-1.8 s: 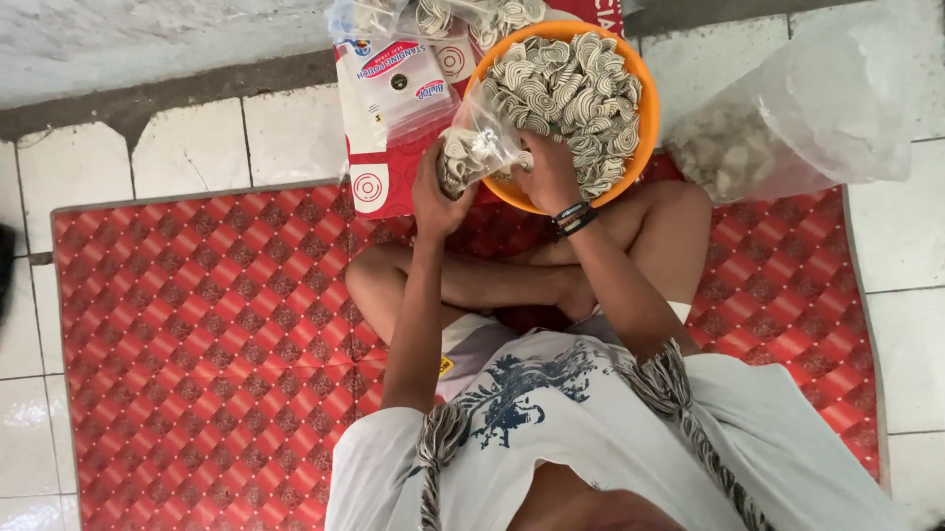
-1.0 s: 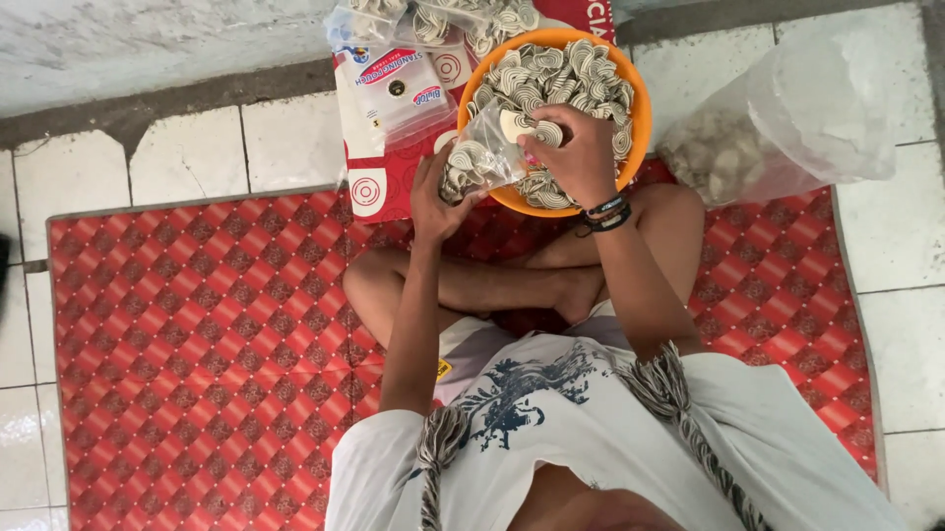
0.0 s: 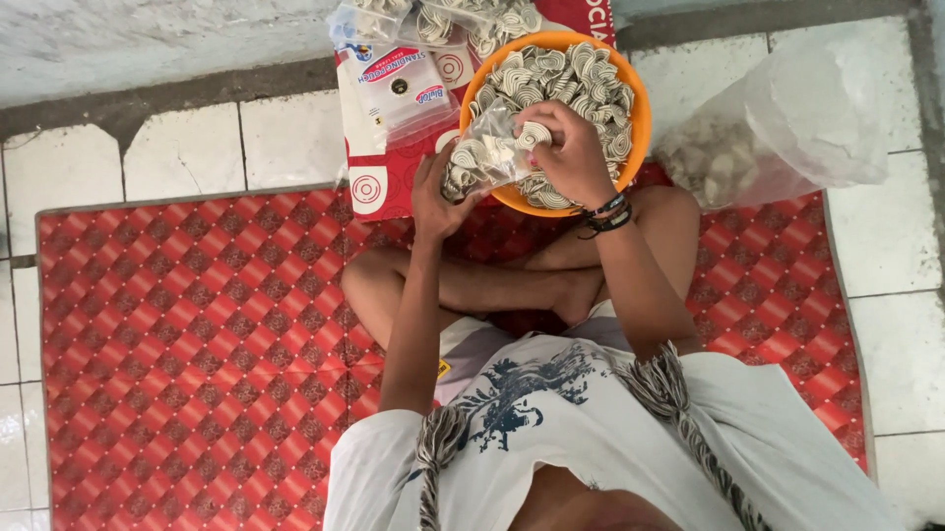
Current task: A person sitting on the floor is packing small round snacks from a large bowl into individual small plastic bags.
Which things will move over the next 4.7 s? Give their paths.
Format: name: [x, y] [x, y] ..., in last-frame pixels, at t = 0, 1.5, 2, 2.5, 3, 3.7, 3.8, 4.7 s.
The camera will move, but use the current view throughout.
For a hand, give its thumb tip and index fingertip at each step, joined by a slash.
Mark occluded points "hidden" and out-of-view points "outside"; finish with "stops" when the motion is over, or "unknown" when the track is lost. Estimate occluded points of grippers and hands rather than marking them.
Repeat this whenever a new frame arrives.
few round spiral-striped snacks: [530, 137] [517, 156] [501, 157] hidden hidden hidden hidden hidden
right hand: [538, 145]/[521, 115] [524, 147]/[520, 142] [508, 159]/[510, 147] [487, 181]/[491, 183] [515, 183]/[514, 147] [503, 172]/[506, 155] [505, 175]/[509, 160] [495, 169]/[503, 149]

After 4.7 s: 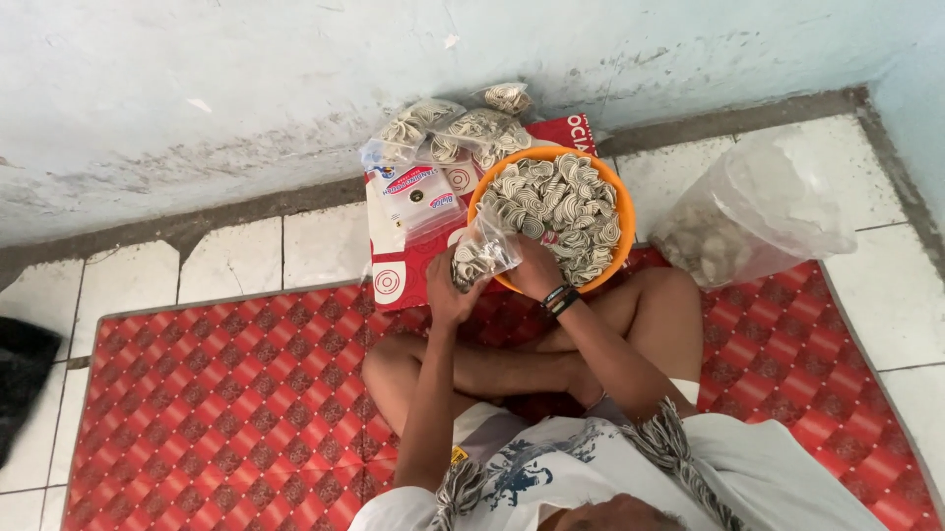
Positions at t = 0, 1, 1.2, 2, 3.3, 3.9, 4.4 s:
few round spiral-striped snacks: hidden [522, 234] [540, 219] [525, 221] hidden hidden hidden
right hand: [499, 260]/[506, 244] [522, 242]/[524, 230] [534, 229]/[544, 221] [517, 226]/[529, 213] [499, 246]/[503, 256] [470, 263]/[499, 261] [469, 270]/[490, 250]

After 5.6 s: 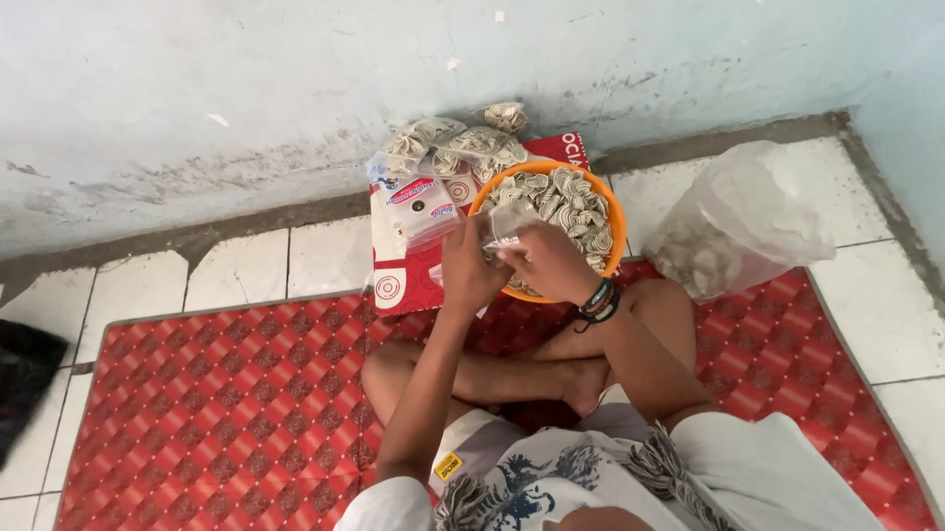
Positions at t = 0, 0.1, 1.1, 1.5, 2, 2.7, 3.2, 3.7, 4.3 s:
small clear plastic snack pouch: [502, 233] [504, 234] [500, 230] [497, 231] [469, 244] [473, 243] stops
left hand: [514, 258]/[490, 226] [517, 259]/[492, 228] [502, 255]/[483, 208] [481, 260]/[465, 218] [479, 269]/[444, 237] stops
right hand: [501, 252]/[516, 258] [500, 252]/[516, 260] [516, 228]/[515, 243] [509, 238]/[504, 233] [522, 267]/[524, 247] [500, 266]/[499, 249] [488, 264]/[485, 260] [493, 270]/[501, 277] [485, 269]/[496, 276]

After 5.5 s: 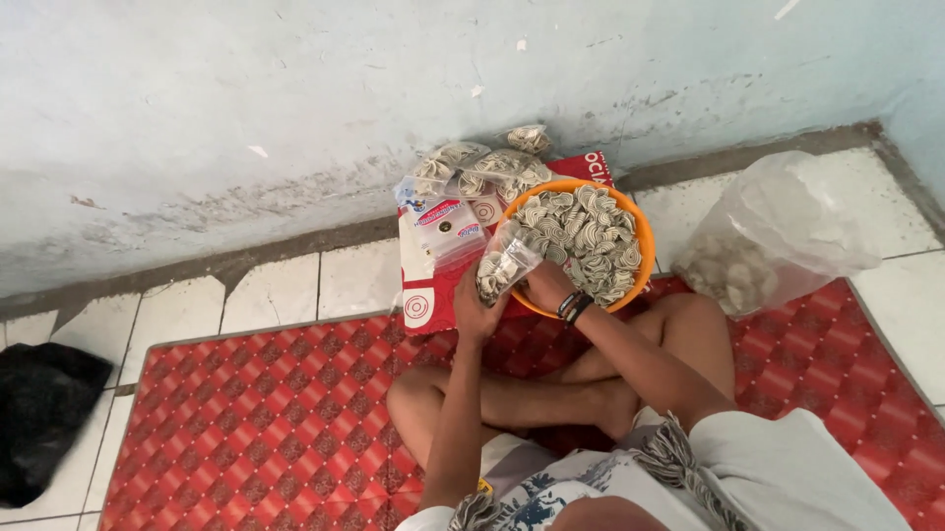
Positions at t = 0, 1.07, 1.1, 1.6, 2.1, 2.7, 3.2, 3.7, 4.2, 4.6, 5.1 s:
round spiral-striped snack: hidden [546, 245] [547, 240] [523, 235] hidden hidden hidden hidden hidden hidden hidden
round spiral-striped snack: hidden hidden hidden hidden hidden hidden hidden hidden hidden [528, 279] [540, 220]
right hand: [523, 284]/[524, 270] [538, 252]/[544, 246] [539, 248]/[547, 241] [521, 242]/[523, 226] [541, 224]/[538, 218] [521, 285]/[515, 282] [519, 285]/[515, 275] [530, 288]/[531, 282] [526, 288]/[527, 281] [531, 277]/[530, 271] [544, 216]/[549, 207]

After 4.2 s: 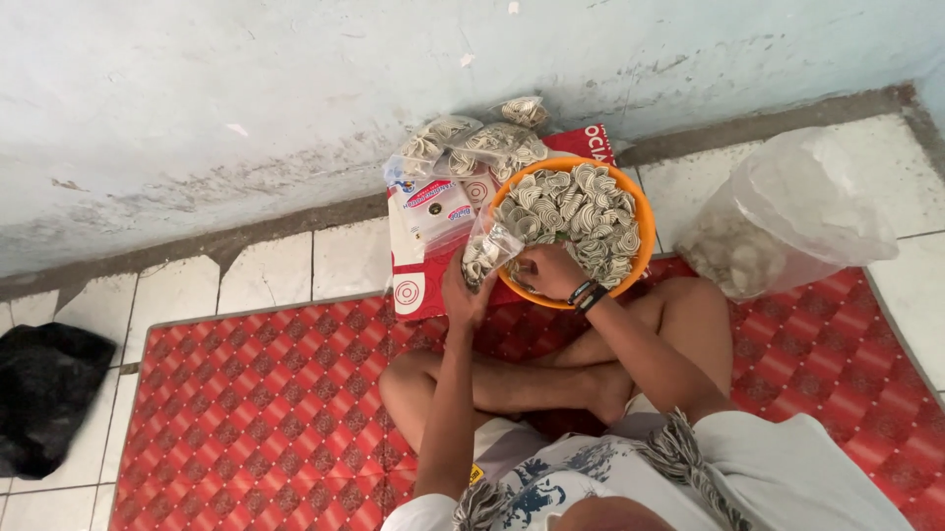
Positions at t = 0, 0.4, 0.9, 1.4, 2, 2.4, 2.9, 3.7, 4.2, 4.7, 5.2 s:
round spiral-striped snack: hidden [523, 264] [533, 205] [518, 224] hidden hidden hidden hidden hidden hidden hidden
round spiral-striped snack: hidden hidden hidden hidden hidden hidden hidden [535, 201] [518, 207] [510, 220] hidden
right hand: [521, 274]/[522, 266] [526, 262]/[525, 256] [537, 201]/[543, 191] [521, 216]/[517, 213] [568, 216]/[579, 191] [574, 211]/[580, 205] [560, 195]/[554, 192] [527, 209]/[525, 189] [514, 212]/[507, 196] [517, 216]/[507, 209] [517, 220]/[508, 203]

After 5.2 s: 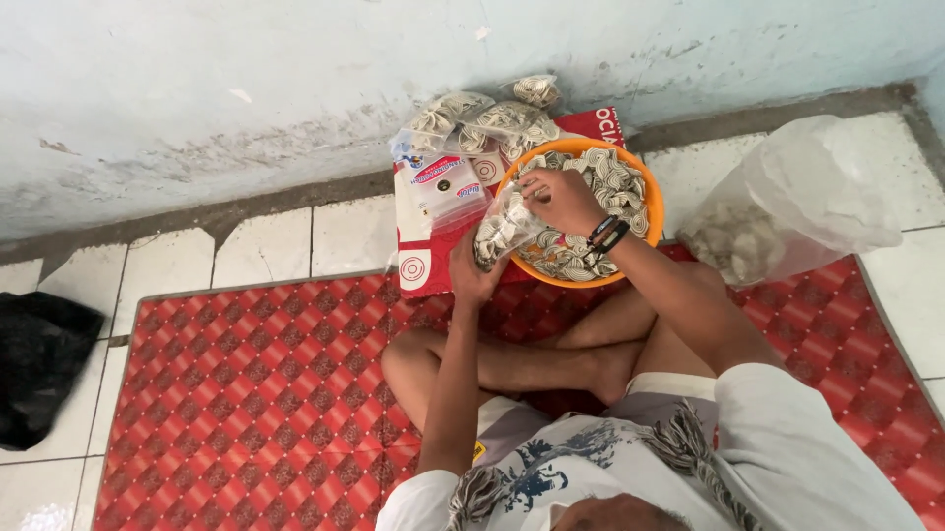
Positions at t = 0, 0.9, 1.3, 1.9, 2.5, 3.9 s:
small clear plastic snack pouch: [506, 226] [503, 225] [502, 226] [503, 227] [516, 248] [534, 215]
left hand: [515, 255]/[483, 226] [512, 254]/[478, 225] [513, 253]/[481, 225] [513, 256]/[481, 226] [524, 278]/[494, 236] [565, 250]/[515, 200]
right hand: [529, 199]/[520, 182] [538, 231]/[542, 215] [529, 240]/[540, 235] [562, 215]/[560, 205] [553, 209]/[551, 193] [550, 201]/[550, 204]

